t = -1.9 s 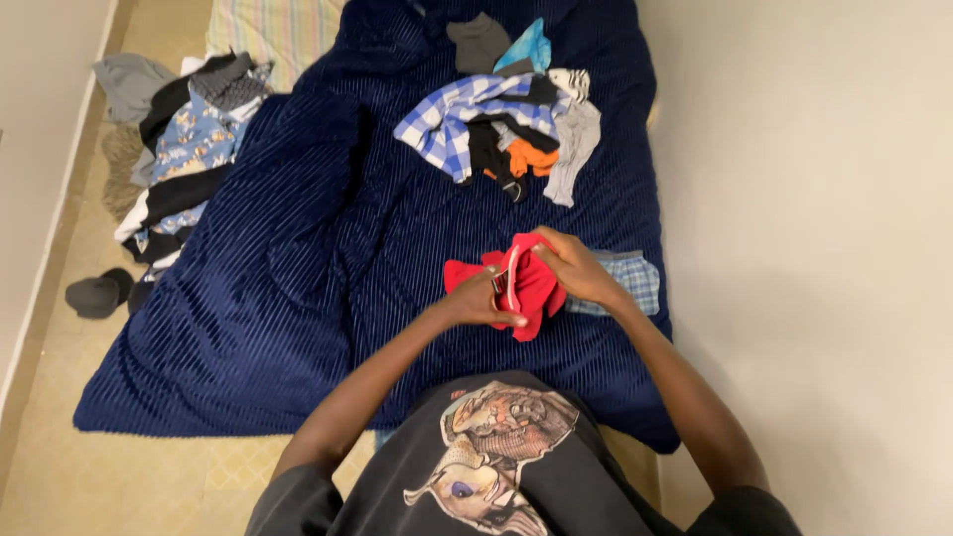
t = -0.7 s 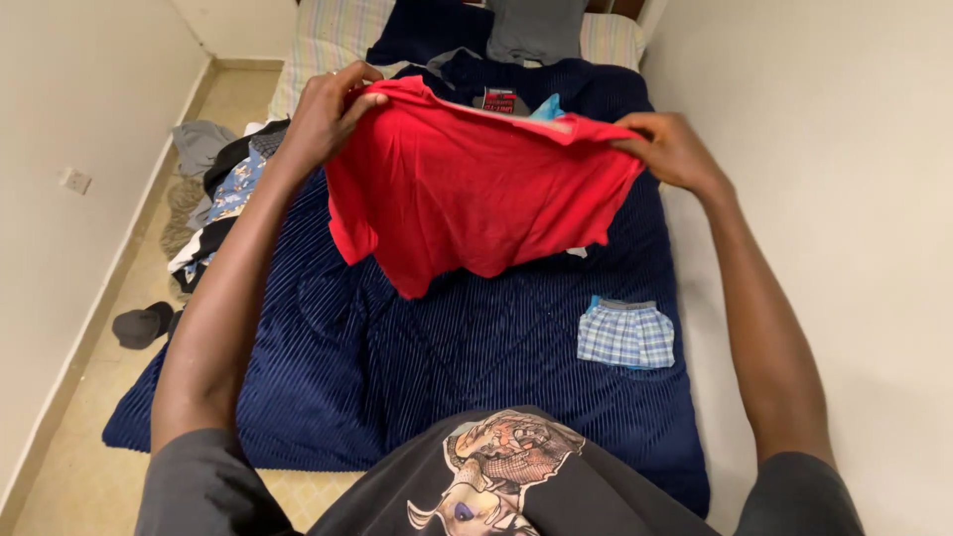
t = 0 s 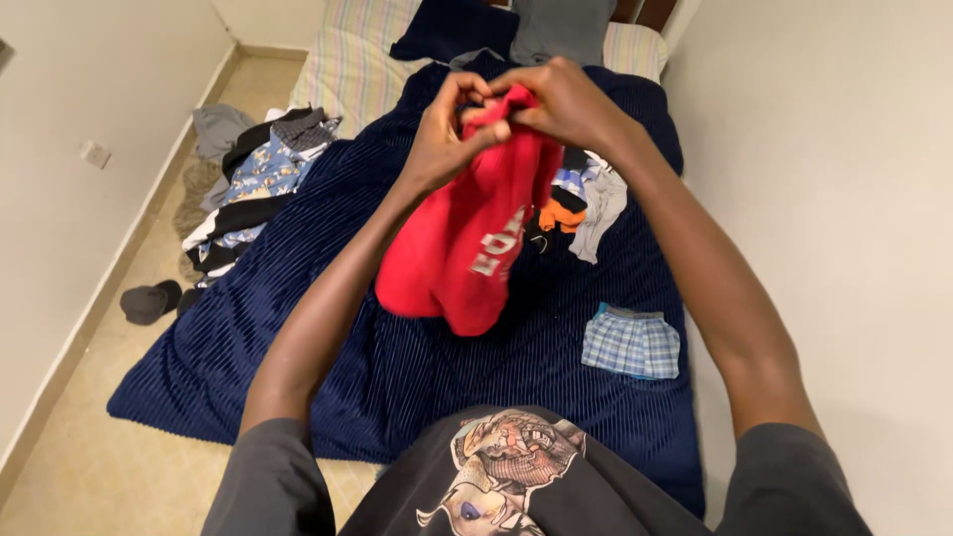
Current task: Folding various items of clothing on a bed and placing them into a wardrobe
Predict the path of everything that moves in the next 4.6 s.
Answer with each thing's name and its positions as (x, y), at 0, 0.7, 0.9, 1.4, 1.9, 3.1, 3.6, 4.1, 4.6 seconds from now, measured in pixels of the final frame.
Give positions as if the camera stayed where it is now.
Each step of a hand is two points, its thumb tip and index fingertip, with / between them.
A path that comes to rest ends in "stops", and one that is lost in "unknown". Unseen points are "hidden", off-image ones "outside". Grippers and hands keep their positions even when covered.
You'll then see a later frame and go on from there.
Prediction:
red printed T-shirt: (469, 223) (517, 198) (517, 182) (499, 168) (513, 286) (491, 326) (488, 329) (479, 340) (490, 349)
left hand: (500, 134)/(488, 93) (406, 122)/(391, 99) (373, 93)/(366, 96) (363, 85)/(339, 76) (348, 209)/(319, 199) (431, 252)/(419, 255) (427, 263)/(420, 266) (424, 439)/(405, 446) (398, 448)/(401, 461)
right hand: (516, 109)/(492, 96) (649, 76)/(653, 90) (688, 67)/(671, 74) (691, 92)/(687, 100) (730, 191)/(716, 206) (573, 258)/(589, 265) (582, 271)/(588, 281) (547, 427)/(550, 442) (573, 441)/(583, 445)

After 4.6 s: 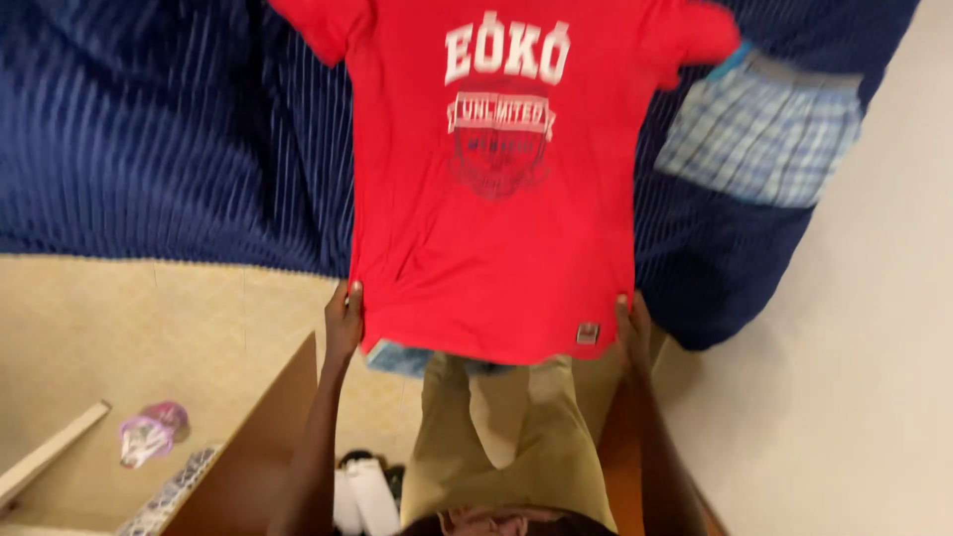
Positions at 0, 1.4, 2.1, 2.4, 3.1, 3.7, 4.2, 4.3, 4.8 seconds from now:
red printed T-shirt: (499, 134) (462, 140) (453, 130) (454, 115) (480, 138) (489, 135) (499, 126) (497, 132) (495, 140)
left hand: (353, 283)/(360, 297) (295, 38)/(301, 45) (264, 22)/(267, 5) (271, 6)/outside (428, 111)/(426, 80) (535, 169)/(542, 158) (742, 53)/(698, 26) (743, 99)/(689, 47) (656, 126)/(662, 86)
right hand: (604, 294)/(615, 290) (417, 40)/(416, 50) outside outside (449, 18)/(460, 23) (662, 37)/(664, 27) (755, 16)/(736, 50) (771, 8)/(715, 55) (691, 53)/(698, 51)

